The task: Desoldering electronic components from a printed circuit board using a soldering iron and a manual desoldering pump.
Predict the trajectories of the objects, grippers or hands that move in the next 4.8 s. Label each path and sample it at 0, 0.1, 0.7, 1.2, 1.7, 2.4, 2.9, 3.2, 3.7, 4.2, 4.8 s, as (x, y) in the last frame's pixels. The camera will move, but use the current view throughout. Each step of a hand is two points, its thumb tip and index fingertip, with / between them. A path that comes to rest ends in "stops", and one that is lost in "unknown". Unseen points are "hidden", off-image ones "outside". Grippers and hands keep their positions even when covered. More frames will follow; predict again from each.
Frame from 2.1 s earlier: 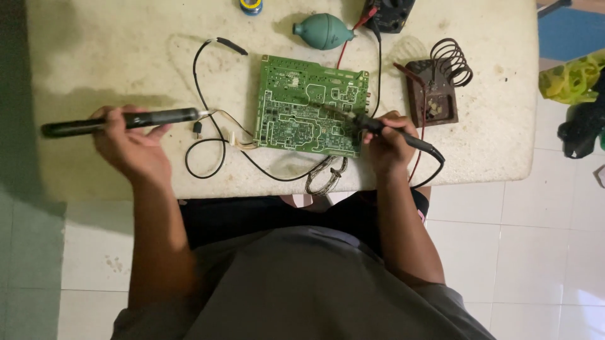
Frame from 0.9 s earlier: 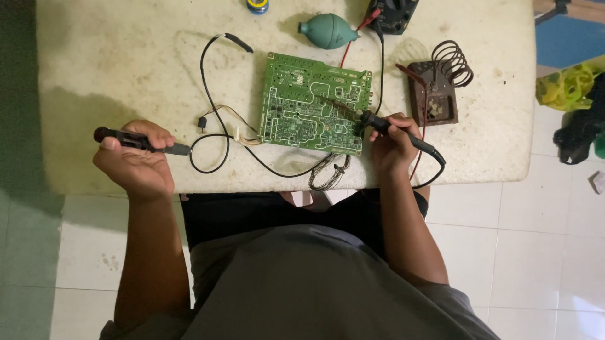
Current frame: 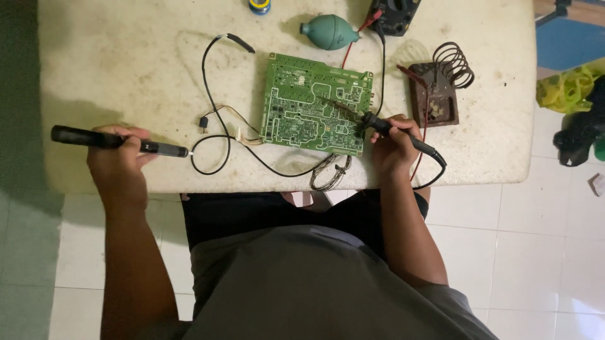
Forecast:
black desoldering pump: (123, 143) (118, 146) (130, 142) (177, 128) (185, 126) (193, 122) (136, 127) (111, 142) (124, 139) (120, 130) (100, 148)
black soldering iron: (379, 124) (379, 123) (362, 133) (326, 153) (319, 153) (321, 155) (342, 149) (378, 127) (381, 131) (383, 132) (385, 135)
left hand: (132, 142)/(132, 136) (127, 144)/(125, 140) (137, 139)/(132, 135) (175, 121)/(172, 120) (183, 119)/(181, 118) (197, 116)/(194, 114) (135, 118)/(131, 118) (105, 134)/(124, 142) (93, 132)/(132, 139) (113, 123)/(127, 129) (106, 140)/(106, 134)
right hand: (390, 132)/(391, 128) (391, 131)/(391, 129) (365, 138)/(366, 131) (320, 157)/(328, 150) (315, 156)/(320, 150) (316, 156)/(321, 151) (341, 149)/(348, 145) (398, 138)/(400, 136) (393, 139)/(396, 137) (394, 139)/(397, 138) (404, 144)/(394, 134)

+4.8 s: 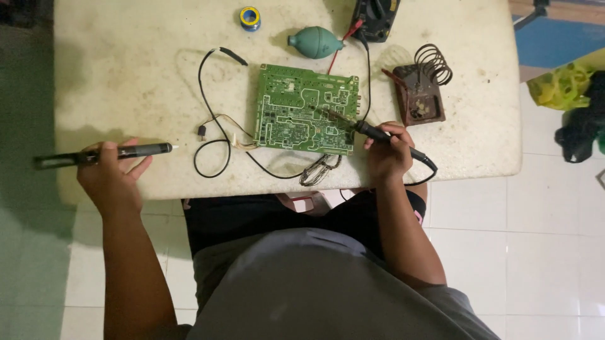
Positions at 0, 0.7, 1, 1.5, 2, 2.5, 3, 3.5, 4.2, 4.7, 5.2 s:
black desoldering pump: (106, 155) (299, 145) (305, 167) (282, 138) (280, 131) (292, 130) (187, 131) (112, 163) (127, 156) (121, 155) (111, 152)
black soldering iron: (372, 132) (397, 156) (395, 157) (393, 160) (391, 159) (391, 160) (395, 158) stops
left hand: (111, 147)/(111, 143) (303, 140)/(307, 140) (311, 164)/(313, 165) (285, 132)/(288, 133) (286, 127)/(288, 126) (301, 127)/(299, 126) (199, 120)/(194, 118) (111, 140)/(125, 162) (78, 161)/(146, 151) (116, 147)/(126, 153) (125, 152)/(119, 149)
right hand: (392, 139)/(382, 130) (406, 161)/(405, 156) (405, 163)/(404, 157) (394, 164)/(394, 159) (392, 163)/(394, 159) (391, 162)/(394, 160) (403, 161)/(402, 158) stops

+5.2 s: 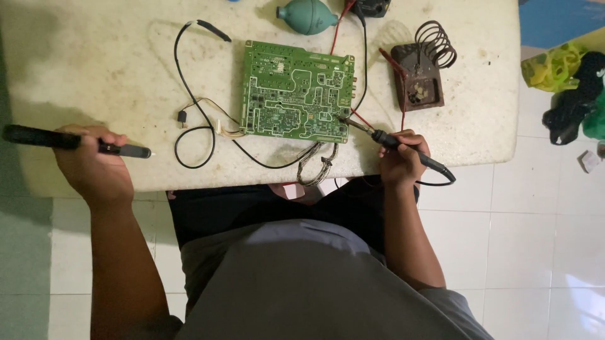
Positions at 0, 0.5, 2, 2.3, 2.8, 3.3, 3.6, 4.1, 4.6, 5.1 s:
black desoldering pump: (78, 143) (96, 151) (194, 122) (197, 124) (200, 126) (198, 126) (198, 124) (70, 143) (102, 143) (103, 142)
black soldering iron: (391, 143) (385, 137) (326, 155) (324, 154) (326, 154) (325, 154) (325, 153) (328, 154) (326, 151) (325, 150)
left hand: (96, 142)/(89, 140) (82, 143)/(88, 147) (175, 116)/(187, 115) (186, 117)/(193, 117) (197, 118)/(200, 119) (197, 117)/(199, 118) (197, 117)/(199, 116) (17, 154)/(86, 145) (57, 143)/(122, 140) (90, 135)/(101, 132)
right hand: (401, 149)/(400, 143) (391, 142)/(389, 132) (323, 155)/(327, 152) stops

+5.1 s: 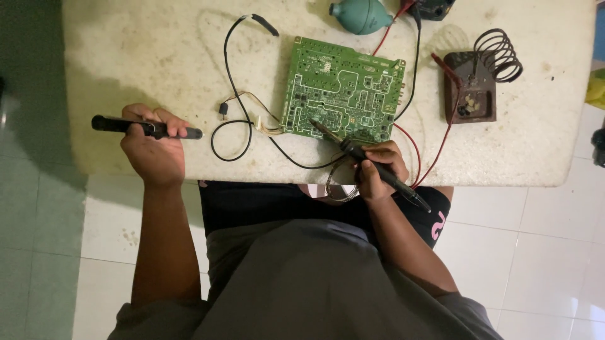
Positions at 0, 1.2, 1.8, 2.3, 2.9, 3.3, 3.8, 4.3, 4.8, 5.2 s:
black desoldering pump: (147, 128) (312, 37) (307, 31) (308, 33) (311, 35) (308, 32) (275, 27) (128, 85) (142, 86) (137, 86)
black soldering iron: (364, 157) (424, 116) (410, 114) (412, 113) (410, 113) (409, 113) (422, 112) (426, 110) (422, 114) (423, 114)
left hand: (136, 120)/(146, 118) (325, 35)/(325, 22) (320, 32)/(317, 25) (320, 32)/(316, 27) (324, 35)/(321, 30) (319, 32)/(318, 27) (284, 19)/(283, 13) (105, 86)/(130, 87) (125, 77)/(130, 82) (121, 82)/(131, 82)
right hand: (364, 160)/(367, 157) (423, 120)/(429, 117) (410, 115)/(415, 117) (410, 114)/(416, 117) (409, 114)/(414, 116) (411, 115)/(416, 116) (435, 124)/(430, 115) (443, 119)/(435, 111) (437, 121)/(429, 114) (438, 120)/(429, 114)

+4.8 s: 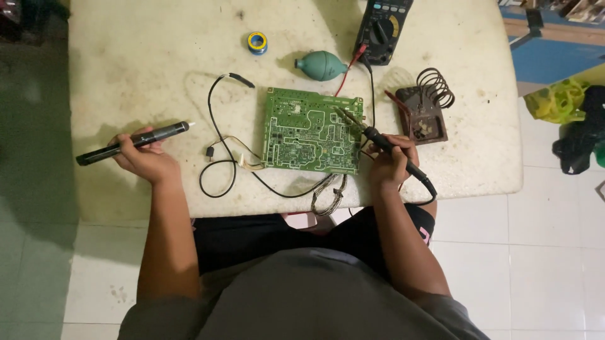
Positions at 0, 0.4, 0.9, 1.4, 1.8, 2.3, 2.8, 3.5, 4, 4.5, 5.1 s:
black desoldering pump: (134, 143) (129, 143) (139, 156) (140, 156) (143, 154) (152, 139) (150, 135) (158, 135) (162, 134) (158, 127) (152, 133)
left hand: (118, 136)/(123, 139) (116, 141)/(124, 140) (87, 165)/(148, 161) (84, 160)/(148, 151) (143, 142)/(104, 137) (149, 138)/(105, 139) (149, 129)/(111, 126) (155, 138)/(116, 126) (172, 125)/(127, 119) (159, 118)/(143, 117) (161, 127)/(144, 132)

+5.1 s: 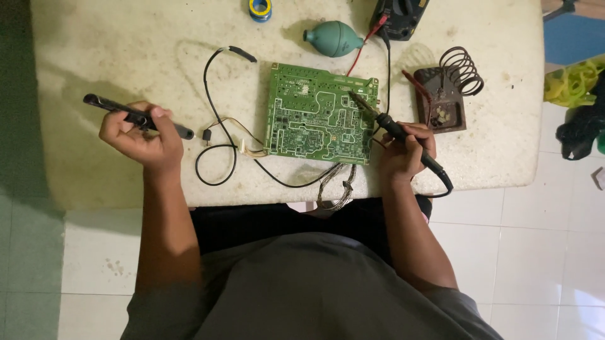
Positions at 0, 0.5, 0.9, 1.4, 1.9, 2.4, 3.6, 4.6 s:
black desoldering pump: (140, 117) (133, 130) (99, 133) (135, 123) (225, 95) (253, 92) (128, 132) (145, 138)
black soldering iron: (396, 131) (396, 132) (395, 132) (394, 126) (373, 136) (371, 140) (375, 136) (376, 136)
left hand: (150, 110)/(130, 115) (158, 126)/(94, 131) (95, 120)/(101, 122) (135, 118)/(132, 112) (228, 93)/(220, 79) (257, 90)/(250, 81) (115, 122)/(46, 115) (145, 127)/(95, 114)
right hand: (409, 139)/(403, 134) (409, 139)/(404, 135) (409, 139)/(404, 135) (407, 131)/(402, 126) (378, 137)/(382, 138) (369, 139)/(373, 140) (378, 138)/(382, 139) (379, 138)/(379, 137)

